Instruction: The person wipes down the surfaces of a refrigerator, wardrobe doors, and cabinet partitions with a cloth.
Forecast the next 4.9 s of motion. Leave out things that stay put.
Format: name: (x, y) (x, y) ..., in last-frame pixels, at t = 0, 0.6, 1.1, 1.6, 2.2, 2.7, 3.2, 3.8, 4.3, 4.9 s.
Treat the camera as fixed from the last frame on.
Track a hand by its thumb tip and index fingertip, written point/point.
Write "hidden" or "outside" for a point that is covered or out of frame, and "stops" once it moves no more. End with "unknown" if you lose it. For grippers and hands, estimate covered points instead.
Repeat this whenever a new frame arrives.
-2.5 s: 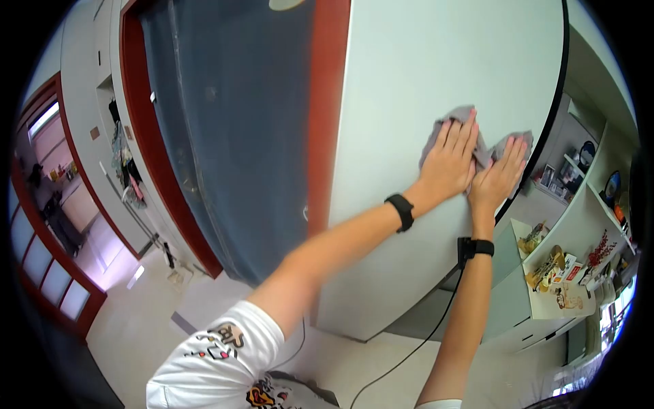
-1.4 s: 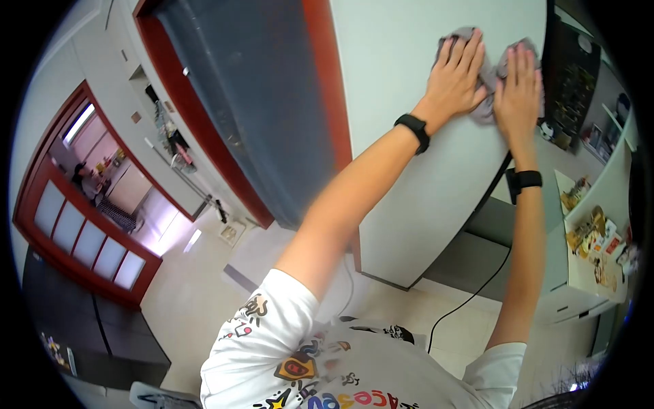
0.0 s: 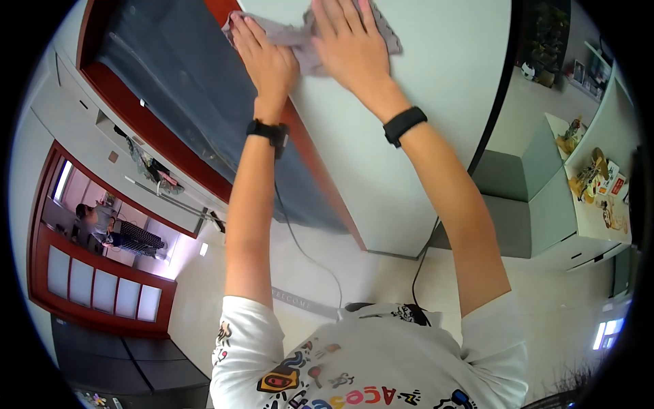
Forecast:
gray cleaning cloth: (307, 43) (326, 147) (326, 122) (372, 128) (455, 114) (459, 162) (497, 91) (466, 172) (468, 95) (451, 151)
left hand: (281, 39)/(249, 17) (317, 155)/(292, 131) (328, 121)/(303, 99) (359, 129)/(338, 94) (438, 106)/(429, 73) (450, 158)/(453, 136) (484, 91)/(480, 59) (462, 173)/(465, 154) (451, 87)/(429, 52) (434, 146)/(435, 124)
right hand: (314, 42)/outside (338, 152)/(320, 134) (339, 122)/(323, 100) (392, 126)/(379, 104) (472, 116)/(504, 105) (470, 155)/(479, 143) (504, 87)/(487, 72) (468, 171)/(462, 165) (483, 93)/(510, 72) (456, 161)/(484, 147)

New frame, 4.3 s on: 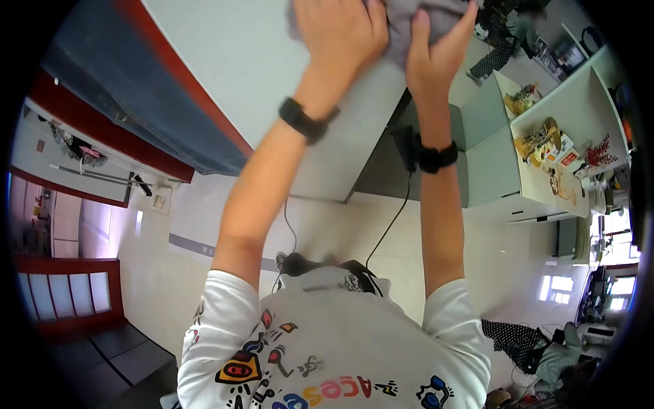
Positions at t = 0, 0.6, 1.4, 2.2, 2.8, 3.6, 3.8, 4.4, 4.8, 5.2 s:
gray cleaning cloth: (400, 22) (374, 93) (371, 104) (368, 139) (341, 172) (288, 144) (289, 158) (241, 113) (245, 131) (261, 157)
left hand: (374, 12)/outside (351, 86)/(353, 60) (344, 85)/(346, 59) (348, 132)/(351, 119) (333, 168)/(336, 163) (284, 144)/(280, 136) (285, 158)/(285, 149) (229, 111)/(214, 103) (238, 128)/(220, 122) (263, 158)/(255, 156)
right hand: (423, 23)/(468, 7) (381, 106)/(418, 91) (386, 75)/(428, 73) (377, 133)/(393, 126) (356, 167)/(361, 165) (291, 149)/(293, 139) (295, 166)/(291, 155) (250, 115)/(252, 106) (249, 135)/(248, 126) (265, 157)/(259, 149)

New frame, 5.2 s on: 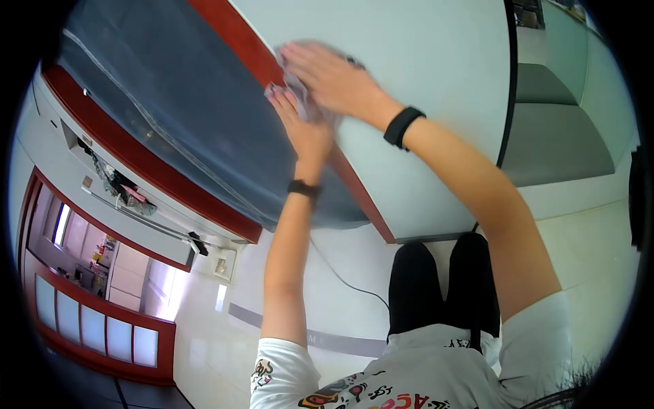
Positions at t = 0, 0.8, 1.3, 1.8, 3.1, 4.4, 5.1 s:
gray cleaning cloth: (302, 92) outside (437, 141) (477, 64) (475, 172) (427, 171) (372, 178)
left hand: (313, 109)/(288, 88) outside (425, 157)/(429, 129) (452, 41)/(423, 2) (458, 174)/(470, 158) (417, 182)/(408, 158) (374, 189)/(365, 174)
right hand: (312, 89)/(291, 63) outside (453, 150)/(436, 128) (493, 20)/outside (481, 172)/(493, 150) (433, 172)/(431, 151) (376, 178)/(362, 162)

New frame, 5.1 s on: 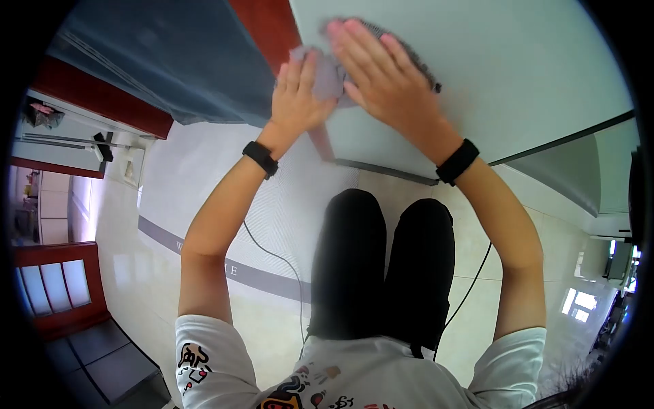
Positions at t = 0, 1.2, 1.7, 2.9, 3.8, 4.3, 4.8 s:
gray cleaning cloth: (337, 74) (350, 72) (346, 156) (397, 155) (541, 127) (531, 148) (522, 199)
left hand: (331, 93)/(324, 63) (329, 66)/(319, 23) (317, 155)/(330, 140) (368, 162)/(382, 150) (522, 70)/(553, 39) (484, 149)/(503, 126) (486, 153)/(486, 145)
right hand: (348, 78)/(332, 38) (372, 61)/(371, 12) (370, 163)/(352, 147) (413, 163)/(396, 150) (579, 124)/(583, 117) (569, 125)/(572, 109) (571, 183)/(579, 168)

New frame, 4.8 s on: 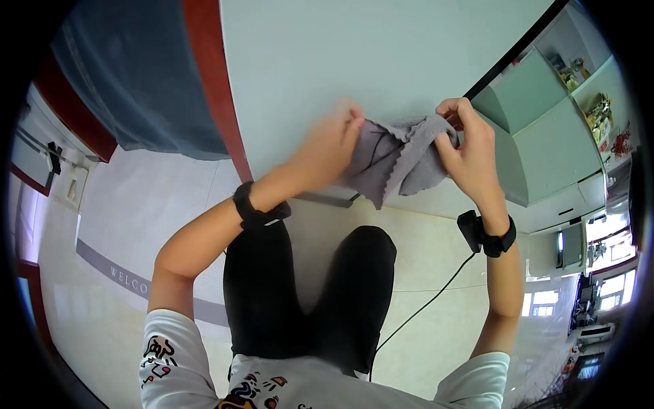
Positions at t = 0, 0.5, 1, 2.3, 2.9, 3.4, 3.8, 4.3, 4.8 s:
gray cleaning cloth: (396, 155) (401, 156) (390, 166) (428, 64) (367, 150) (423, 107) (401, 107) (467, 62) outside
left hand: (356, 126)/(357, 122) (378, 166)/(379, 154) (354, 153)/(347, 141) (400, 74)/(419, 49) (349, 160)/(359, 148) (389, 115)/(414, 93) (391, 127)/(404, 98) (438, 76)/(453, 40) (426, 8)/outside
right hand: (441, 129)/(444, 114) (420, 143)/(414, 122) (425, 172)/(425, 156) (428, 76)/(467, 55) (375, 157)/(381, 140) (439, 122)/(478, 115) (411, 124)/(439, 117) (470, 91)/(513, 81) (437, 11)/outside

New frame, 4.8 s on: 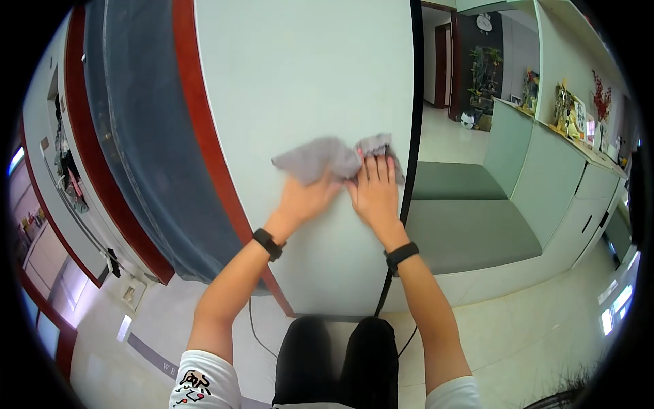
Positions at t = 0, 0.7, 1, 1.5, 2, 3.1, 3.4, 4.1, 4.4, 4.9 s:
gray cleaning cloth: (337, 158) (350, 111) (367, 150) (386, 201) (390, 153) hidden hidden outside outside hidden
left hand: (337, 187)/(333, 158) (369, 131)/(373, 101) unknown
right hand: (347, 181)/(359, 150) (388, 77)/(420, 54) unknown

